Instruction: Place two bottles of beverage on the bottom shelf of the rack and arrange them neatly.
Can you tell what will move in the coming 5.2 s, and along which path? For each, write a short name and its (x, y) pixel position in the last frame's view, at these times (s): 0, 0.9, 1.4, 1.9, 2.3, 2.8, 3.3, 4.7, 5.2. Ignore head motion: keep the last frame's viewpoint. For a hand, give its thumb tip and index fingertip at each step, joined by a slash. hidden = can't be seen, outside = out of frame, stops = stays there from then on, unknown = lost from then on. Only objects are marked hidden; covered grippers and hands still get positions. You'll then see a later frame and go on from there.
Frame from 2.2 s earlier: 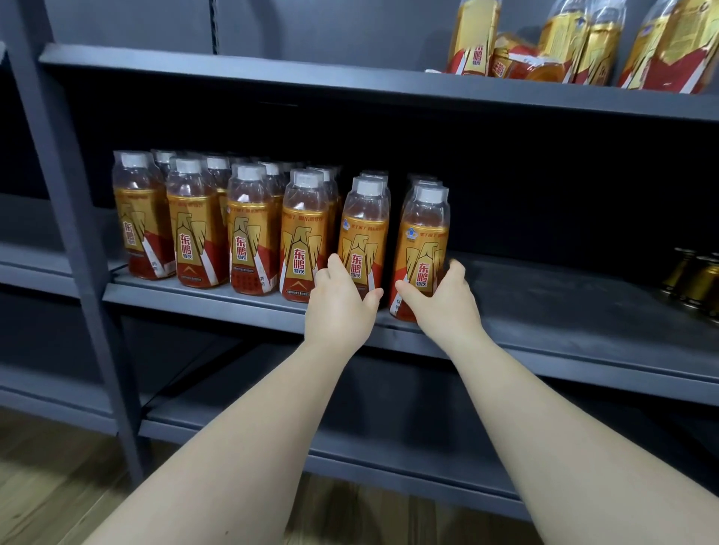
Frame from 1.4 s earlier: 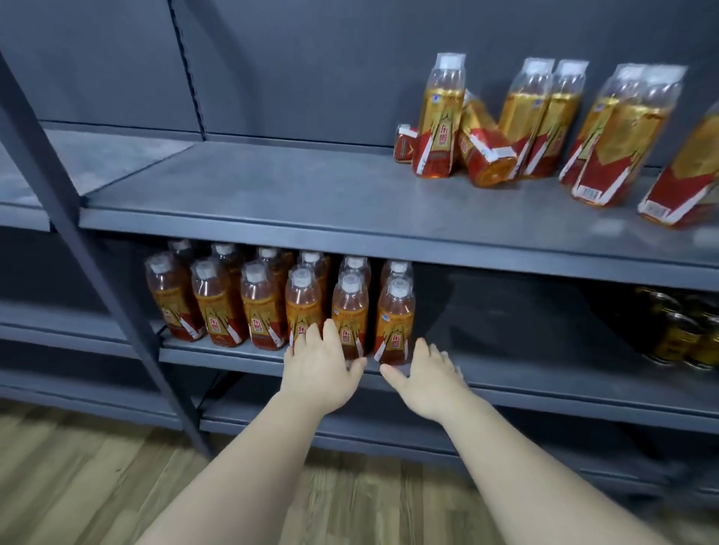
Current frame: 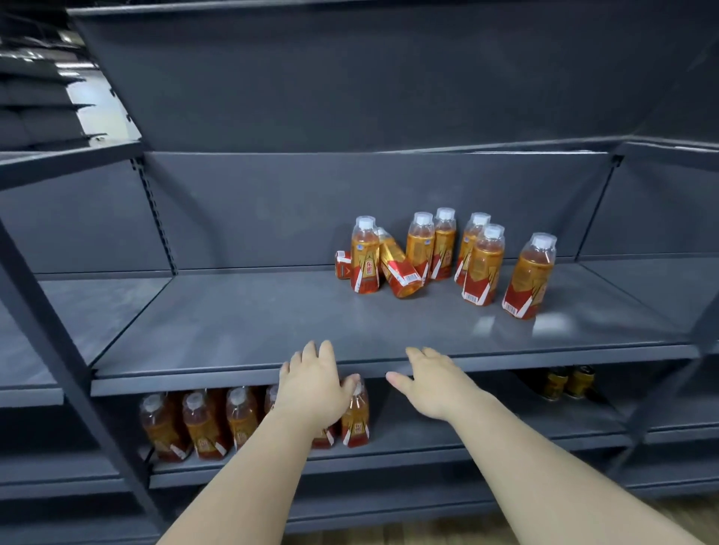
gold and red labeled drink bottle: (365, 256) (365, 256) (366, 252) (366, 254) (358, 258) (366, 265) (371, 266) stops
gold and red labeled drink bottle: (397, 264) (397, 264) (391, 256) (389, 253) (385, 255) (415, 268) (421, 268) (424, 269) (426, 274)
left hand: (358, 369)/(331, 344) (385, 310)/(360, 291) (377, 276)/(353, 248) (376, 263)/(356, 244) (369, 265)/(347, 245) (377, 273)/(355, 251) (395, 269)/(360, 253) (390, 272)/(360, 260) (394, 273)/(364, 259)
right hand: (388, 370)/(407, 344) (409, 301)/(419, 279) (388, 275)/(402, 250) (379, 269)/(399, 241) (382, 267)/(397, 242) (410, 278)/(427, 250) (401, 271)/(435, 255) (404, 273)/(432, 259) (407, 277)/(435, 263)

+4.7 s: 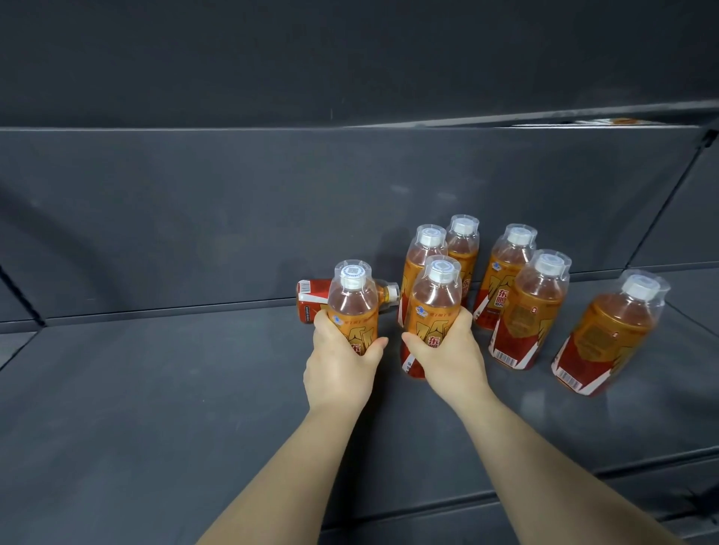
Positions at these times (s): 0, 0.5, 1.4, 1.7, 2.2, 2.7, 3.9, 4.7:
gold and red labeled drink bottle: (353, 319) (359, 337) outside outside outside outside (385, 478) (374, 429)
gold and red labeled drink bottle: (433, 316) (444, 339) outside outside outside outside (426, 498) (403, 428)
left hand: (382, 333)/(332, 311) (389, 342)/(337, 317) outside outside outside outside (385, 429)/(343, 416) (370, 393)/(338, 386)
right hand: (405, 332)/(447, 304) (412, 346)/(455, 316) outside outside outside outside/(470, 522) (395, 434)/(416, 418) (377, 393)/(393, 373)

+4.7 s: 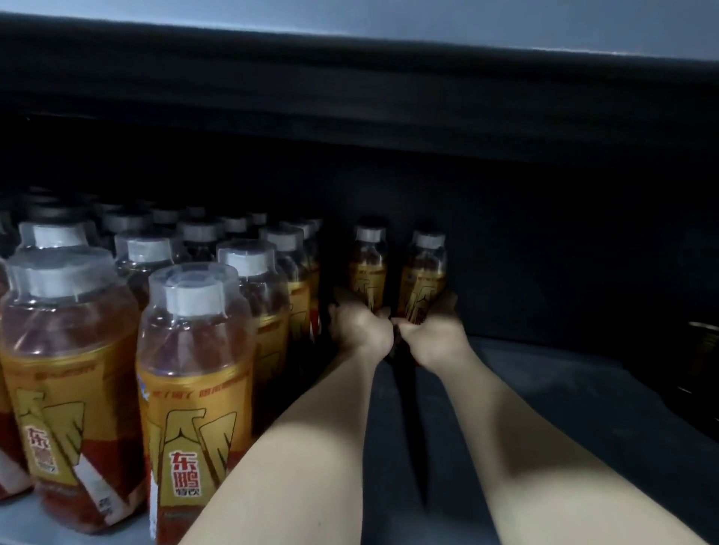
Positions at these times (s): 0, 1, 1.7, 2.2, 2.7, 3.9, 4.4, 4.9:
gold and red labeled drink bottle: (366, 284) (372, 272) (369, 273) (371, 271) (363, 279) (363, 279) hidden hidden
gold and red labeled drink bottle: (421, 289) (424, 271) (422, 275) (424, 273) (425, 284) (425, 284) hidden hidden
left hand: (381, 301)/(335, 285) (382, 295)/(336, 278) (383, 297)/(334, 279) (378, 290)/(327, 279) (388, 329)/(352, 308) (463, 442)/(415, 352) unknown
right hand: (393, 316)/(424, 302) (394, 314)/(433, 289) (395, 313)/(436, 293) (395, 319)/(433, 298) (392, 336)/(423, 338) (483, 436)/(486, 390) outside/(663, 424) unknown

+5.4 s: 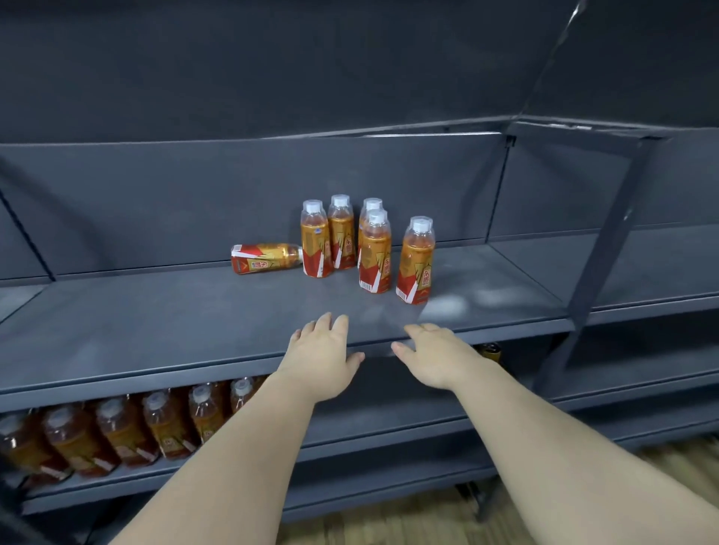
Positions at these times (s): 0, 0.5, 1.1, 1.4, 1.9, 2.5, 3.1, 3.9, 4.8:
gold and red labeled drink bottle: (375, 252) (375, 252) (375, 250) (376, 251) (375, 252) (376, 252) (359, 258) (302, 323) (277, 387)
gold and red labeled drink bottle: (416, 261) (416, 261) (416, 260) (415, 260) (416, 260) (417, 260) (407, 265) (378, 316) (355, 373)
left hand: (362, 351)/(346, 319) (372, 299)/(358, 272) (383, 270)/(357, 246) (392, 261)/(361, 244) (390, 259)/(364, 244) (394, 255)/(364, 242) (376, 258)/(346, 244) (324, 327)/(286, 309) (302, 390)/(261, 366)
right hand: (394, 340)/(406, 321) (400, 296)/(411, 281) (406, 276)/(447, 253) (401, 270)/(431, 254) (399, 271)/(424, 259) (399, 272)/(424, 259) (390, 274)/(416, 263) (353, 330)/(385, 309) (330, 393)/(368, 360)

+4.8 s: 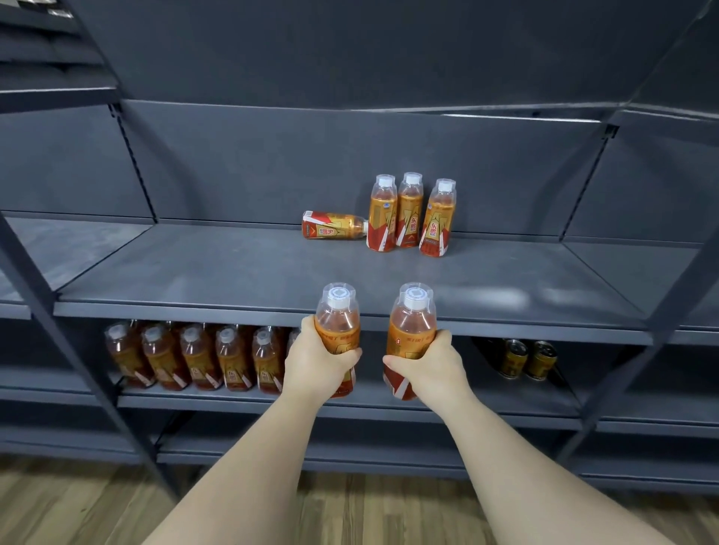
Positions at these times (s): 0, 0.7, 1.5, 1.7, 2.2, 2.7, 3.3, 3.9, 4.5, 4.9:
gold and red labeled drink bottle: (337, 338) (336, 382) (339, 360) (340, 360) (340, 344) (341, 325) (342, 311) (343, 308) (344, 312) (343, 317)
gold and red labeled drink bottle: (410, 339) (379, 384) (375, 367) (375, 366) (370, 351) (368, 332) (369, 318) stops
left hand: (359, 345)/(325, 317) (354, 389)/(334, 365) (351, 359)/(328, 339) (355, 366)/(325, 345) (351, 353)/(325, 336) (351, 334)/(327, 320) (352, 323)/(329, 310) (352, 322)/(330, 308) (355, 322)/(326, 308) (352, 330)/(325, 316)
right hand: (384, 353)/(423, 331) (367, 394)/(394, 376) (363, 363)/(388, 356) (363, 365)/(389, 354) (358, 355)/(381, 344) (355, 335)/(375, 328) (358, 325)/(377, 317) (357, 325)/(377, 317) (358, 323)/(378, 316) (358, 332)/(380, 320)

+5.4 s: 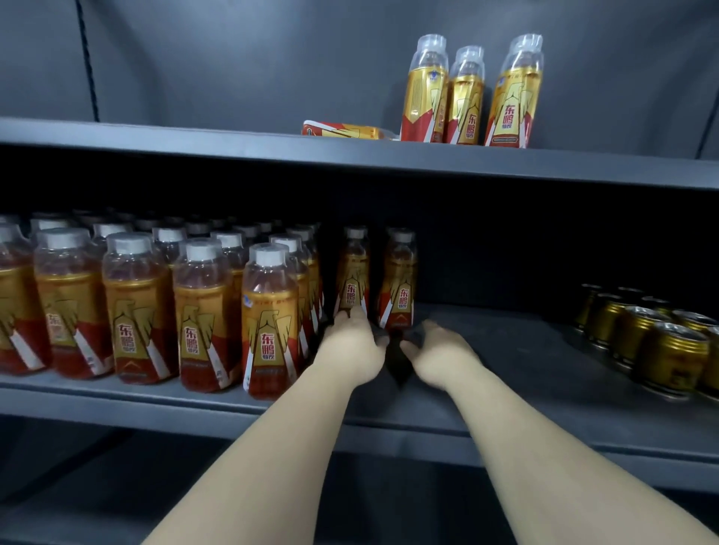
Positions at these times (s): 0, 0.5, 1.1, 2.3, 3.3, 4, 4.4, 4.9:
left hand: (383, 336)/(358, 309) (393, 365)/(374, 332) (403, 309)/(373, 284) outside (463, 68)/(431, 78) (438, 117)/(396, 103) (455, 105)/(402, 107) (446, 107)/(413, 107)
right hand: (403, 339)/(419, 329) (403, 357)/(411, 341) (478, 309)/(481, 304) outside/(627, 37) (545, 51)/(545, 76) (491, 127)/(532, 124) (482, 115)/(534, 117) (489, 118)/(529, 118)

